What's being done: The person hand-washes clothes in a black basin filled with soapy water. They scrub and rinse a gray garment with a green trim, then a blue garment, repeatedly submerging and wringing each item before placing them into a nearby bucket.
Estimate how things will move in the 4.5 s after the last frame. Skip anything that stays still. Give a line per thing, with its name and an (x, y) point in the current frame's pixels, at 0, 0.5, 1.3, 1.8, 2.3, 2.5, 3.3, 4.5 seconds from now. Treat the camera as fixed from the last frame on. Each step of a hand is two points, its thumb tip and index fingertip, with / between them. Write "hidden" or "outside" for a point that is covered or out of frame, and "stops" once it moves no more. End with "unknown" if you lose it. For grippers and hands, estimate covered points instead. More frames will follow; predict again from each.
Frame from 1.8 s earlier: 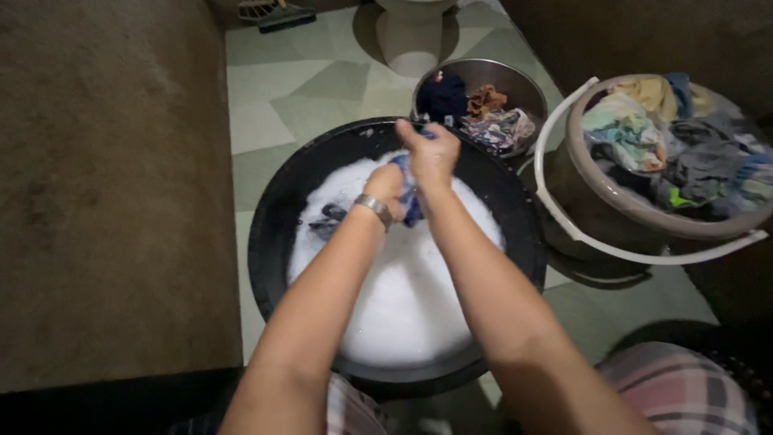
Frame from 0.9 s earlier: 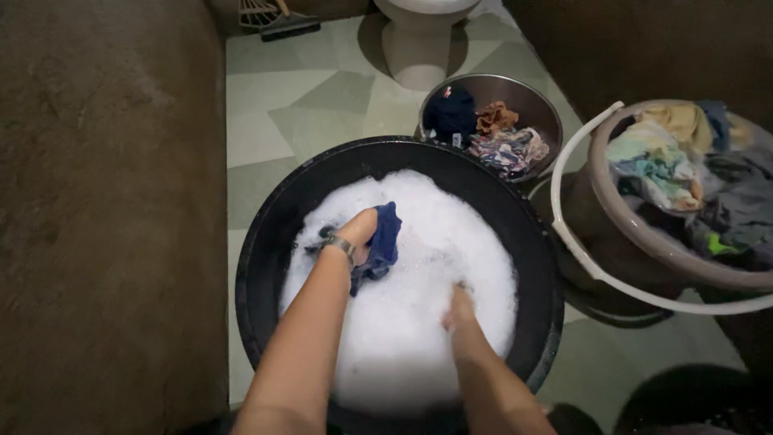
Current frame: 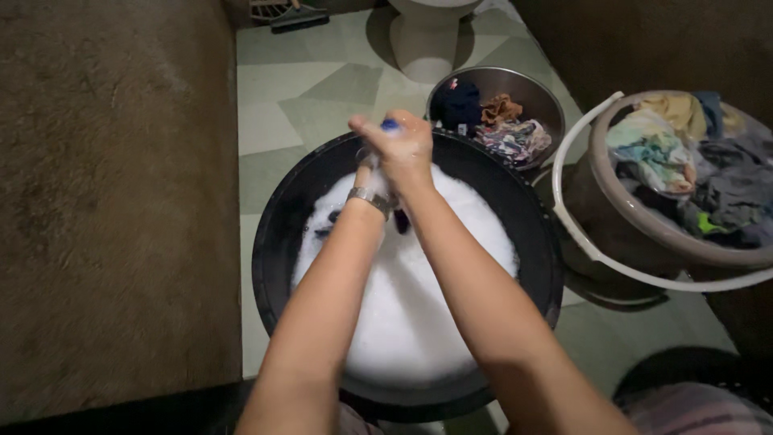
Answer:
blue garment: (390, 133) (420, 185) (411, 185) (427, 159) (411, 175) (428, 220) (474, 143) (432, 189)
left hand: (377, 141)/(397, 145) (418, 144)/(430, 149) (410, 150)/(423, 156) (406, 120)/(434, 129) (420, 159)/(429, 164) (422, 158)/(431, 165) (428, 174)/(417, 189) (448, 176)/(441, 189)
right hand: (369, 112)/(393, 128) (412, 134)/(429, 139) (391, 136)/(419, 158) (479, 136)/(459, 132) (410, 125)/(428, 143) (407, 130)/(432, 158) (542, 71)/(511, 83) (469, 85)/(461, 107)

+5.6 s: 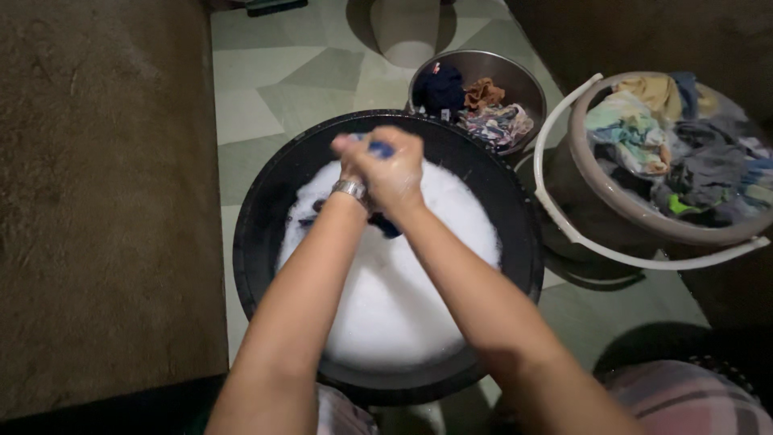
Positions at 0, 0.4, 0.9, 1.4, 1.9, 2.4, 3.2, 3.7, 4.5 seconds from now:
blue garment: (380, 151) (398, 135) (406, 180) (404, 178) (376, 232) (374, 148) (391, 178) (407, 159) (401, 186)
left hand: (376, 127)/(390, 140) (370, 103)/(388, 102) (393, 145)/(404, 152) (401, 133)/(412, 146) (375, 211)/(371, 209) (362, 119)/(369, 123) (393, 138)/(401, 152) (371, 124)/(382, 130) (394, 135)/(399, 149)
right hand: (357, 128)/(378, 139) (422, 159)/(417, 132) (374, 103)/(400, 130) (431, 132)/(424, 146) (436, 226)/(424, 224) (391, 182)/(396, 174) (381, 112)/(396, 135) (454, 137)/(442, 120) (428, 137)/(425, 160)

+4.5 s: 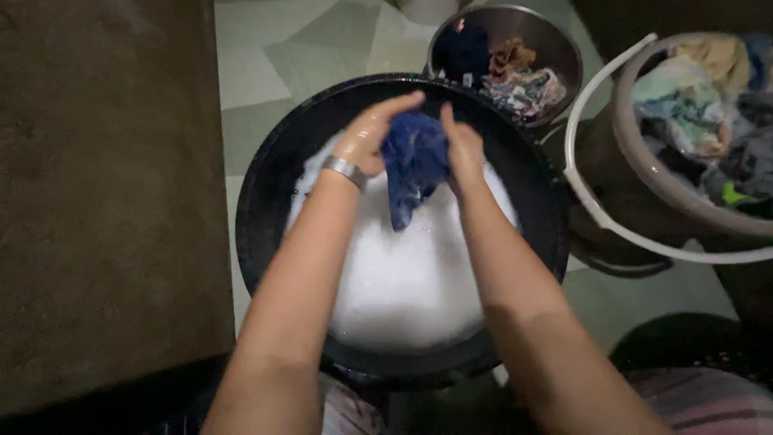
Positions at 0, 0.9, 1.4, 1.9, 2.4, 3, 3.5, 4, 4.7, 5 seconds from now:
blue garment: (414, 160) (397, 114) (419, 145) (412, 133) (387, 196) (410, 127) (397, 133) (411, 174) (442, 132) (419, 140)
left hand: (410, 102)/(415, 118) (370, 85)/(383, 83) (404, 111)/(414, 110) (393, 85)/(417, 100) (388, 167)/(387, 171) (384, 98)/(388, 103) (400, 115)/(424, 123) (398, 111)/(417, 120) (408, 117)/(394, 137) (384, 76)/(395, 87)
right hand: (448, 105)/(442, 131) (401, 163)/(405, 147) (400, 71)/(423, 95) (451, 77)/(442, 100) (423, 216)/(425, 199) (424, 118)/(421, 91) (376, 105)/(391, 122) (381, 80)/(403, 107) (520, 44)/(503, 42) (475, 122)/(465, 79)

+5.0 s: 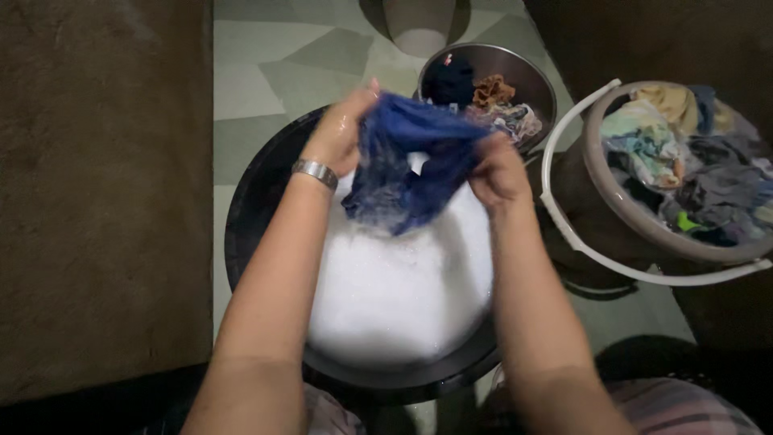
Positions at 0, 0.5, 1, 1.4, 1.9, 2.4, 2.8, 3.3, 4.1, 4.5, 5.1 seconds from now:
blue garment: (411, 155) (405, 199) (420, 155) (394, 149) (405, 161) (433, 170) (423, 138) (447, 171) (404, 154) (400, 159) (411, 154)
left hand: (381, 94)/(391, 105) (412, 122)/(421, 132) (423, 179)/(413, 192) (386, 100)/(395, 105) (412, 136)/(420, 143) (389, 128)/(409, 140) (386, 83)/(412, 96) (419, 138)/(421, 96) (402, 122)/(412, 125) (395, 113)/(411, 128) (393, 104)/(405, 111)
right hand: (464, 141)/(456, 102) (391, 98)/(407, 117) (441, 75)/(444, 80) (427, 161)/(427, 151) (391, 106)/(410, 138) (365, 131)/(391, 137) (486, 92)/(453, 107) (437, 132)/(430, 116) (405, 90)/(418, 87) (409, 83)/(420, 93) (442, 141)/(437, 122)

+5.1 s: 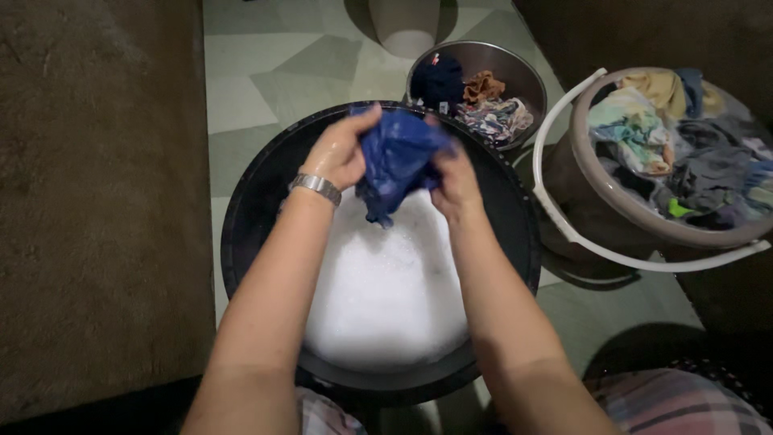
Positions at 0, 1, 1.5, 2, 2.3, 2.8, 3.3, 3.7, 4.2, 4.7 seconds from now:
blue garment: (396, 157) (423, 147) (402, 145) (397, 137) (397, 137) (409, 213) (383, 152) (411, 217) (425, 132) (399, 159)
left hand: (375, 108)/(388, 115) (410, 103)/(415, 101) (379, 110)/(382, 121) (357, 91)/(389, 99) (369, 78)/(374, 84) (418, 134)/(423, 143) (379, 129)/(403, 142) (385, 125)/(410, 137) (412, 162)/(404, 145) (375, 96)/(378, 101)
right hand: (426, 142)/(421, 124) (484, 99)/(457, 121) (417, 160)/(430, 93) (385, 89)/(377, 75) (417, 106)/(420, 75) (376, 112)/(398, 142) (369, 124)/(376, 140) (366, 119)/(386, 139) (476, 86)/(450, 85) (442, 165)/(450, 139)

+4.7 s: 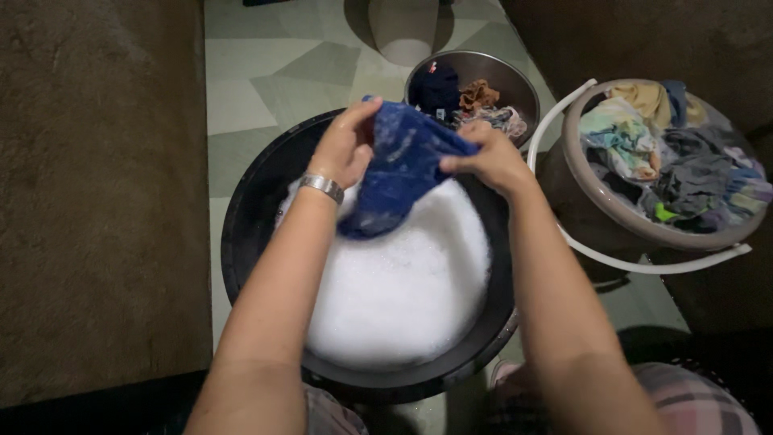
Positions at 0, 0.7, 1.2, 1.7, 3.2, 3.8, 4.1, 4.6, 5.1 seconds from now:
blue garment: (399, 163) (388, 165) (443, 150) (404, 158) (401, 144) (405, 199) (409, 180) (406, 199) (383, 221)
left hand: (376, 102)/(379, 107) (429, 154)/(433, 160) (426, 201)/(392, 198) (384, 95)/(392, 98) (386, 93)/(400, 93) (394, 134)/(406, 137) (393, 139)/(400, 147) (405, 172)/(410, 188) (413, 242)/(409, 215)
right hand: (440, 169)/(447, 144) (364, 124)/(394, 146) (455, 42)/(454, 59) (394, 189)/(397, 180) (398, 175)/(402, 145) (393, 99)/(406, 124) (389, 85)/(406, 112) (427, 143)/(432, 162) (412, 239)/(422, 223)

